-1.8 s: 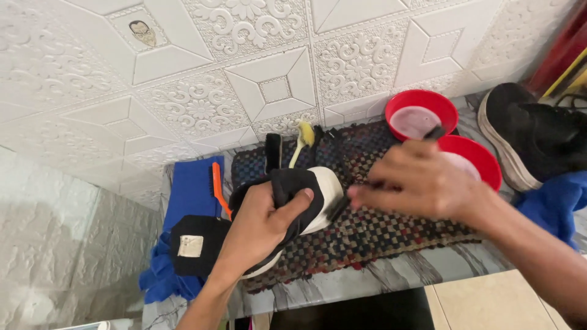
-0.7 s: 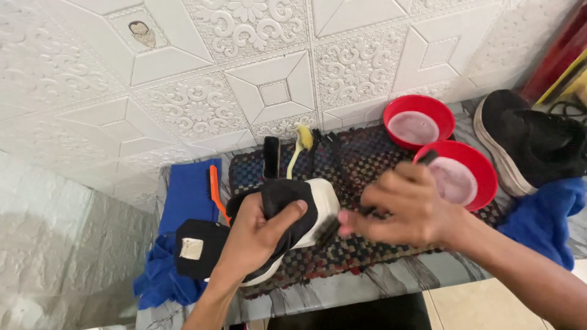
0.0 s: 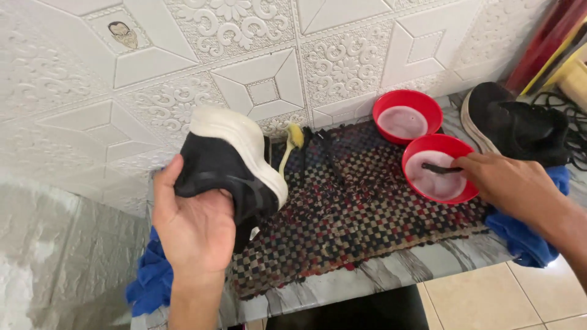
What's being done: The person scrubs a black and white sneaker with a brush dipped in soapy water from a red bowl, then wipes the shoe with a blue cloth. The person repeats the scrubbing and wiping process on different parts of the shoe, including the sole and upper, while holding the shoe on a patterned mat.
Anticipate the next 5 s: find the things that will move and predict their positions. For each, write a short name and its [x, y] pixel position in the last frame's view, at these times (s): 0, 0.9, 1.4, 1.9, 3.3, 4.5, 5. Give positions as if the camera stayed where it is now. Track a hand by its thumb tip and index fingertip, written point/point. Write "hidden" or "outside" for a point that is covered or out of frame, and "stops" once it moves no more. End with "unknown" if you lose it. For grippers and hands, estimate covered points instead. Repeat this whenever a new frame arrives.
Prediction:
black sneaker with white sole: [231, 170] [278, 191] [273, 193] [220, 181] [262, 198] [257, 199] [252, 198]
thin black scrubbing brush: [459, 170] [380, 172] [387, 157] [446, 153] [366, 196] [358, 220] [371, 154]
left hand: [179, 159]/[190, 147] [288, 198]/[276, 212] [300, 217]/[284, 222] [263, 201]/[245, 180] [307, 212]/[294, 227] [287, 222]/[275, 237] [277, 232]/[268, 237]
right hand: [479, 182]/[458, 163] [361, 194]/[371, 185] [351, 181]/[362, 175] [433, 164]/[447, 152] [335, 215]/[350, 227] [333, 215]/[362, 210] [347, 164]/[353, 154]

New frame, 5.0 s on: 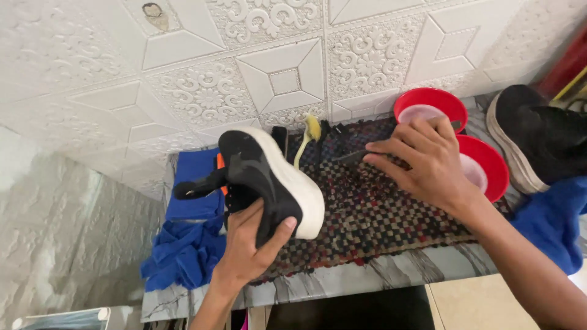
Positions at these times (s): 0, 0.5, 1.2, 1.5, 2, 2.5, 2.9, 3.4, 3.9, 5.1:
black sneaker with white sole: [268, 183] [186, 176] [287, 164] [285, 173] [284, 161] [275, 181] [279, 188] [294, 202] [290, 204] [286, 183]
thin black scrubbing brush: [390, 147] [482, 173] [376, 216] [374, 194] [367, 192] [480, 159] [458, 163] [358, 205] [359, 214] [484, 154]
left hand: [290, 219]/[280, 222] [146, 212]/[161, 166] [305, 195]/[287, 169] [301, 197]/[290, 170] [306, 207]/[286, 169] [275, 216]/[267, 181] [282, 216]/[286, 190] [299, 228]/[307, 210] [292, 232]/[298, 213] [283, 220]/[288, 196]
right hand: [365, 156]/[371, 146] [492, 187]/[474, 166] [352, 217]/[365, 223] [342, 218]/[353, 223] [337, 205]/[357, 204] [489, 166]/[479, 154] [459, 172]/[456, 159] [341, 212]/[346, 212] [343, 213]/[347, 215] [494, 167]/[484, 152]

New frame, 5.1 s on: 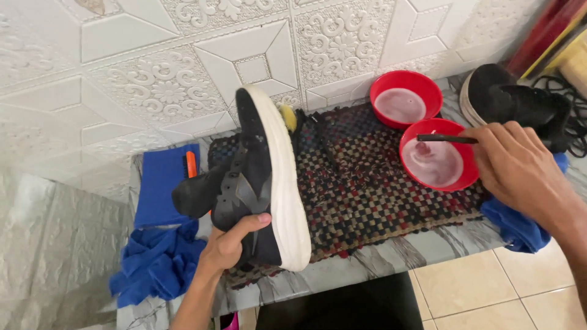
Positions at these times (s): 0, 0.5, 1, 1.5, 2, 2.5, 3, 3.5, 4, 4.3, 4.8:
black sneaker with white sole: [263, 182] [282, 200] [276, 203] [274, 199] [273, 194] [275, 190] [257, 185] [256, 182] [256, 175] [274, 173] [272, 171]
thin black scrubbing brush: [463, 139] [370, 181] [346, 201] [340, 223] [343, 222] [345, 219] [450, 83] [451, 104] [469, 144] [393, 175] [348, 172]
left hand: [264, 221]/[266, 195] [282, 237]/[283, 235] [276, 241]/[272, 244] [274, 236]/[268, 243] [272, 227]/[278, 226] [275, 228]/[285, 216] [261, 220]/[269, 201] [253, 220]/[263, 211] [249, 210]/[260, 202] [280, 198]/[282, 200] [280, 205]/[283, 214]
right hand: [473, 152]/[463, 137] [337, 207]/[339, 212] [324, 225]/[325, 219] [318, 251]/[318, 238] [320, 243]/[331, 241] [319, 234]/[328, 232] [448, 95]/[449, 79] [455, 110]/[450, 96] [477, 153]/[473, 139] [394, 191]/[389, 180] [321, 194]/[340, 191]

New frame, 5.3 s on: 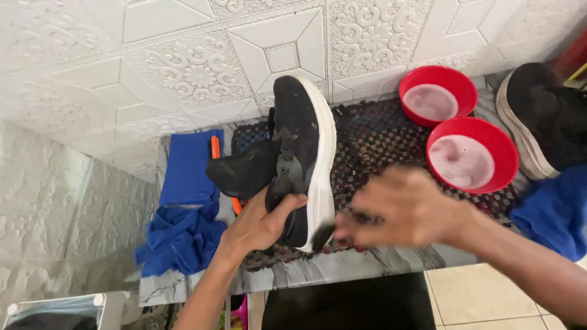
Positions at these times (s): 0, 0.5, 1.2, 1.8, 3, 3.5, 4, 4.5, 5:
black sneaker with white sole: [295, 163] [305, 166] [297, 176] [279, 170] [304, 209] [293, 193] [308, 199] [298, 205] [277, 180]
thin black scrubbing brush: [362, 215] [354, 214] [376, 179] [490, 153] [384, 188] [411, 117] [368, 179] [366, 192] [412, 121]
left hand: [297, 196]/[303, 195] [304, 211]/[304, 197] [299, 213]/[297, 215] [273, 198]/[274, 175] [281, 245]/[285, 249] [279, 239]/[262, 233] [283, 267]/[281, 214] [263, 241]/[295, 178] [204, 234]/[235, 243]
right hand: [338, 205]/[382, 210] [324, 225]/[357, 229] [346, 197]/[363, 178] [503, 161]/[492, 144] [357, 186]/[375, 198] [400, 124]/[407, 107] [363, 217]/[322, 137] [348, 233]/[308, 138] [408, 150]/[417, 100]

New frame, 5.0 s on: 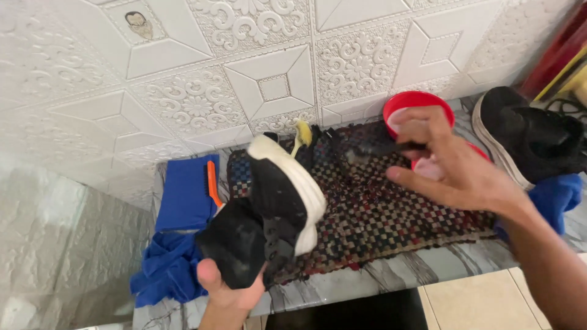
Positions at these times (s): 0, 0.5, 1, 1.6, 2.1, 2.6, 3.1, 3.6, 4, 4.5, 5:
black sneaker with white sole: [275, 206] [279, 181] [285, 179] [279, 197] [275, 199] [273, 202] [274, 203] [275, 201] [268, 199] [275, 193] [292, 201]
thin black scrubbing brush: [396, 148] [462, 170] [422, 191] [392, 166] [385, 164] [377, 171] [372, 173] [363, 202] [461, 133] [473, 158] [405, 168]
left hand: [206, 262]/[236, 269] [261, 174]/[257, 180] [327, 166]/[316, 153] [328, 189]/[305, 176] [320, 188]/[300, 182] [316, 190]/[298, 182] [318, 194]/[297, 184] [312, 195]/[297, 184] [297, 200]/[283, 180] [302, 196]/[288, 179] [333, 220]/[303, 198]
right hand: [395, 174]/[399, 129] [482, 179]/[463, 160] [386, 203]/[388, 196] [348, 197]/[357, 192] [343, 189]/[353, 189] [336, 194]/[349, 194] [338, 194]/[342, 193] [335, 208]/[348, 189] [452, 143]/[465, 119] [476, 170]/[468, 156] [369, 197]/[387, 185]

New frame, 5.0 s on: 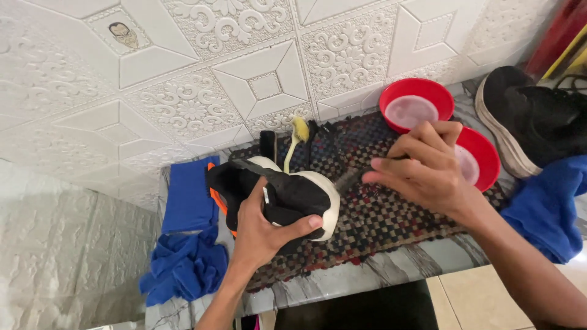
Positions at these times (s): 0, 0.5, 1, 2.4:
black sneaker with white sole: [278, 200] [271, 194] [262, 194] [248, 185]
thin black scrubbing brush: [390, 160] [384, 158] [376, 159] [368, 167]
left hand: [318, 217]/[290, 196] [308, 214]/[279, 181] [301, 214]/[263, 171] [294, 206]/[258, 183]
right hand: [356, 192]/[373, 178] [350, 180]/[368, 175] [341, 175]/[357, 171] [340, 185]/[354, 171]

